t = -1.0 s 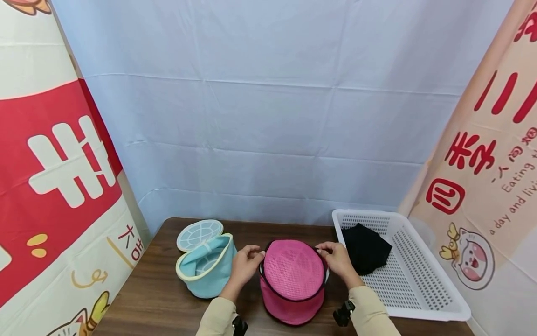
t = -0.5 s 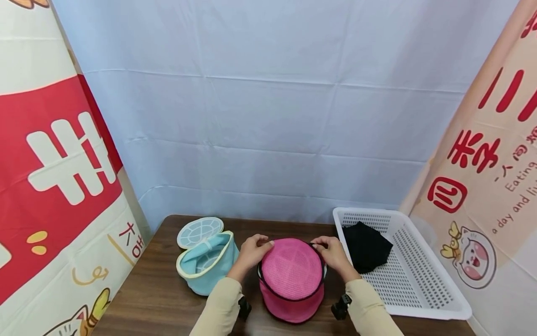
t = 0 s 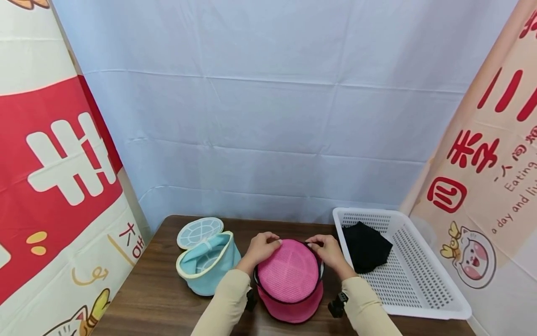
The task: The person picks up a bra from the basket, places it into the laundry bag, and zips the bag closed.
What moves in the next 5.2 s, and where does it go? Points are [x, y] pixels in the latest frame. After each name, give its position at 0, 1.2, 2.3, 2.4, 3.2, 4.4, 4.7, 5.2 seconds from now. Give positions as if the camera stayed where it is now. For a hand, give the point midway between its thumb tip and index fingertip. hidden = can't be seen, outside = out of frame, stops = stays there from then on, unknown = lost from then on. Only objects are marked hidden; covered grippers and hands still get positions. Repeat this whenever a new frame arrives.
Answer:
pink mesh laundry bag: [289, 278] [290, 281] [288, 277] [288, 276] [289, 273] [290, 268] stops
left hand: [286, 240] [285, 246] [277, 244] [276, 244] [276, 242] [271, 244] [270, 245] [269, 232]
right hand: [314, 243] [316, 247] [322, 247] [323, 247] [324, 249] [330, 254] stops

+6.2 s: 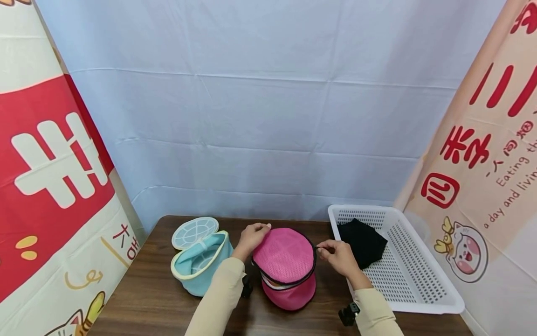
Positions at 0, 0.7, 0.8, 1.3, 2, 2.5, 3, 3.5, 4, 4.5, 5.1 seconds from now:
left hand: [276, 226] [281, 235] [281, 235] [279, 236] [269, 237] [265, 237] [266, 238] [267, 234] [277, 227] [287, 227] [285, 232]

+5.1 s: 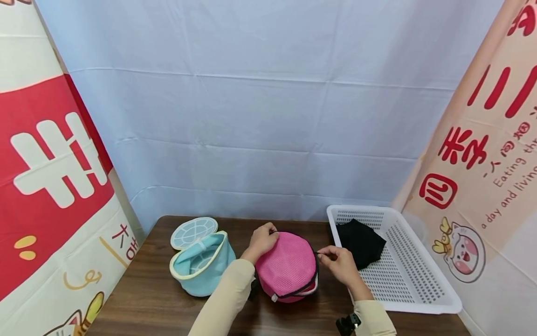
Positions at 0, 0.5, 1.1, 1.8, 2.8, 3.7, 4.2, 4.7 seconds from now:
left hand: [284, 232] [282, 234] [279, 236] [272, 237] [265, 238] [269, 231] [282, 227] [281, 233]

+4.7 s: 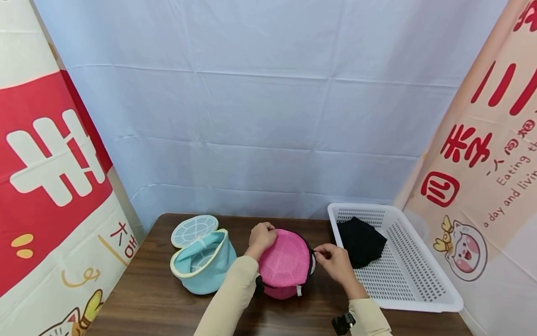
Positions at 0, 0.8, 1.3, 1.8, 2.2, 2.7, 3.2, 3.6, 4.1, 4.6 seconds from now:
left hand: [282, 231] [279, 233] [275, 233] [274, 234] [270, 234] [269, 235] [274, 236] [273, 240] [270, 240] [262, 244]
right hand: [322, 253] [323, 252] [327, 254] [329, 257] [329, 258] [330, 261] [334, 258] [336, 260] [335, 256] [341, 254]

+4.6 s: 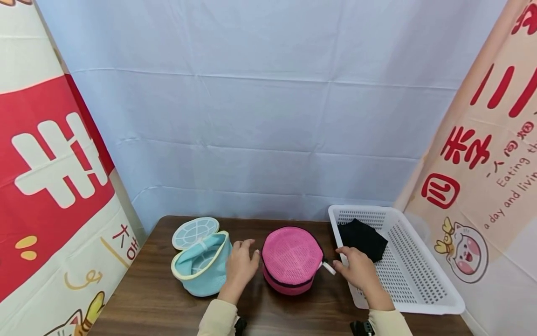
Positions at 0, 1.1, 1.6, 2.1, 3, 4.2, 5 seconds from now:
left hand: [263, 245] [241, 249] [223, 246] [211, 249] [197, 253] [182, 267] [191, 257]
right hand: [342, 256] [352, 250] [357, 247] [361, 243] [370, 242] [378, 246] [375, 247]

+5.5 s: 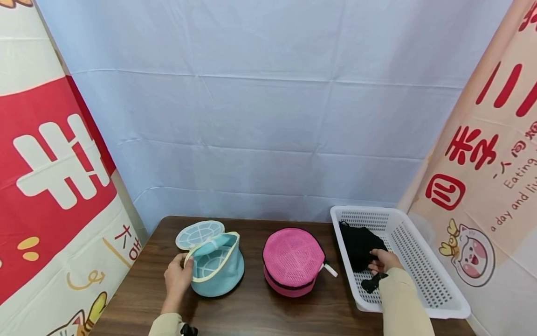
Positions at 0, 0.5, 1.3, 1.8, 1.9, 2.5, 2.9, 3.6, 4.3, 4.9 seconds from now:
right hand: [378, 255] [380, 257] [375, 247] [373, 241] [374, 242] [378, 244] [378, 246] [383, 244] [393, 244] unknown

